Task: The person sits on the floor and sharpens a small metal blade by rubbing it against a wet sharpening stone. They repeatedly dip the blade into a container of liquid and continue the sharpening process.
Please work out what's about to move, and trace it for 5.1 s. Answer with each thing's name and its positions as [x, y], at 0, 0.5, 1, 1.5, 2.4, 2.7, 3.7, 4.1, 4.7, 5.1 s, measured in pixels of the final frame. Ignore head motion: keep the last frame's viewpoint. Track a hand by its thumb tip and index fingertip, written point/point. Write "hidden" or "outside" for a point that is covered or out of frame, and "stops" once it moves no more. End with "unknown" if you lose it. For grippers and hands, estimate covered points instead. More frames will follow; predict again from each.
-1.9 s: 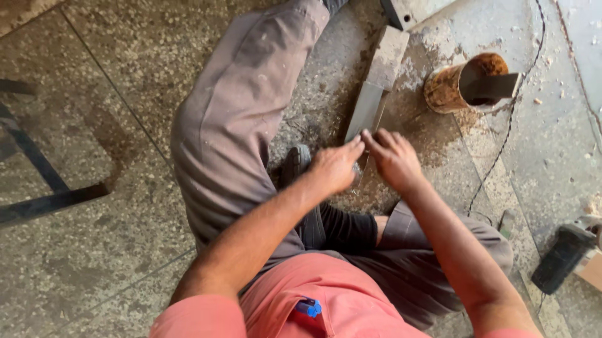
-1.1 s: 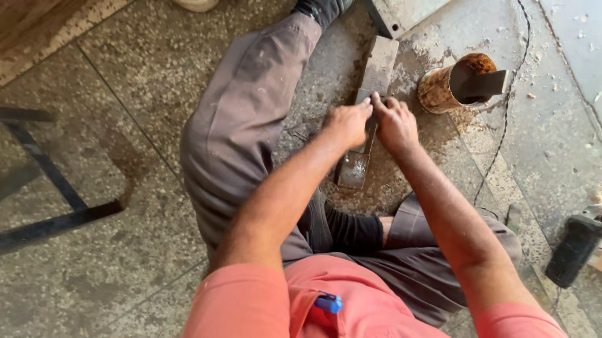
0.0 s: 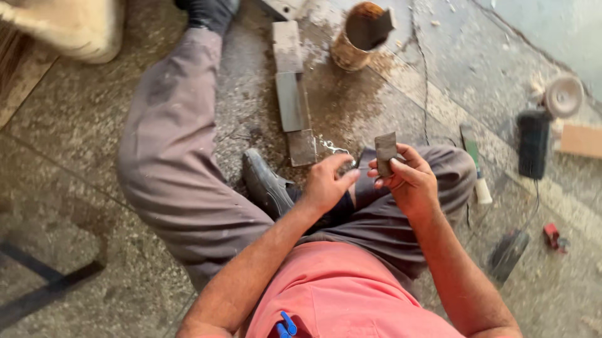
small metal plane blade: [386, 154] [435, 222] [416, 223] [390, 225] [377, 202] [379, 196] [306, 157] [198, 150] [208, 141] [213, 140]
gray sharpening stone: [290, 101] [290, 101] [290, 101] [290, 101] [290, 101] [290, 101] [290, 101] [287, 97] [319, 89] [376, 19]
left hand: [357, 172]/[350, 155] [334, 197]/[334, 180] [324, 196]/[325, 179] [377, 225]/[395, 196] [374, 187]/[375, 199] [370, 193]/[376, 193] [303, 156]/[308, 151] [195, 147]/[194, 142] [208, 143]/[208, 140] [213, 140]/[213, 138]
right hand: [396, 162]/[389, 147] [437, 220]/[441, 219] [416, 235]/[420, 229] [404, 221]/[395, 211] [375, 213]/[366, 206] [383, 205]/[370, 201] [338, 180]/[337, 173] [278, 128]/[295, 98] [340, 83]/[340, 87] [394, 30]/[399, 21]

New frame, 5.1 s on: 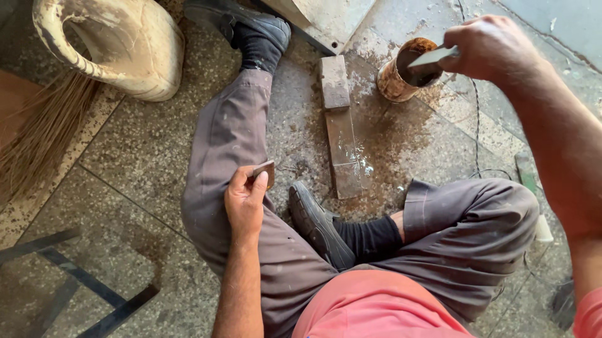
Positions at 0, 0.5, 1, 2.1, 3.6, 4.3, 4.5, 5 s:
gray sharpening stone: [433, 59] [422, 54] [417, 16] stops
rusty water can: [408, 70] [408, 70] [403, 66] [386, 24] stops
black angle grinder: [594, 173] [594, 173] [594, 173] [594, 173] [594, 173] [594, 173] [597, 158] [561, 121]
left hand: [264, 174]/[263, 172] [265, 176]/[264, 173] [266, 175]/[264, 172] [268, 168]/[267, 165] [251, 170]/[253, 163] [469, 223]/[468, 209] [433, 196]/[438, 193] [419, 189]/[423, 185]
right hand: [446, 63]/[451, 53] [438, 55]/[442, 46] [417, 75]/[417, 66] [330, 188]/[349, 143] [337, 65]/[348, 32] [582, 226]/outside [562, 180]/[591, 183] [520, 151]/[540, 148]

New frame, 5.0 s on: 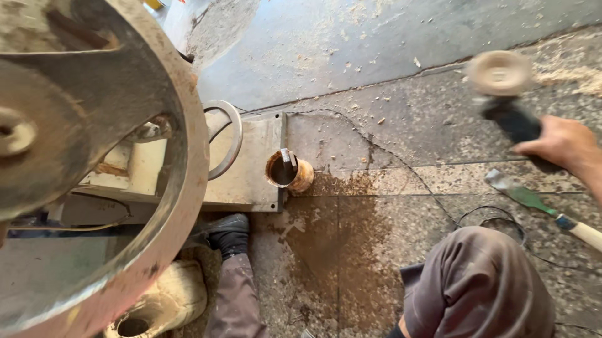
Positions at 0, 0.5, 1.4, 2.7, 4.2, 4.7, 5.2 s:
small metal plane blade: hidden hidden hidden hidden outside [463, 332] [489, 332]
black angle grinder: [513, 108] [316, 136] [325, 146] [332, 157] [328, 248] stops
green chisel with white handle: [546, 209] [546, 209] [493, 190] outside stops
dark metal hand plane body: outside outside outside outside [469, 325] [468, 332] [472, 324]
left hand: [428, 264]/[433, 254] [405, 254]/[411, 247] [442, 287]/[448, 278] [442, 310]/[447, 302] outside/[420, 332] [455, 329]/[457, 317] [481, 333]/[477, 321]
right hand: [512, 151]/[536, 131] [338, 155]/[340, 140] [511, 215]/[526, 205] [354, 166]/[351, 156] outside/[495, 314] outside/[505, 326] outside/[502, 328]

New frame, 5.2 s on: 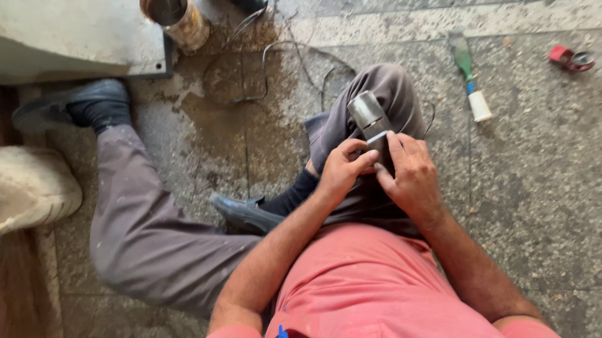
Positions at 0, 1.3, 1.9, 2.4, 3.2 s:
small metal plane blade: [379, 146] [398, 151] [397, 125] [396, 128] [392, 127]
dark metal hand plane body: [373, 124] [387, 130] [388, 134] [392, 131] [386, 120]
left hand: [372, 153]/[369, 148] [380, 94]/[383, 94] [379, 93]/[384, 94] [380, 93]/[386, 91] [379, 81]/[385, 80]
right hand: [379, 166]/[391, 133] [393, 152]/[401, 130] [392, 147]/[400, 130] [392, 148]/[399, 128] [387, 127]/[395, 112]

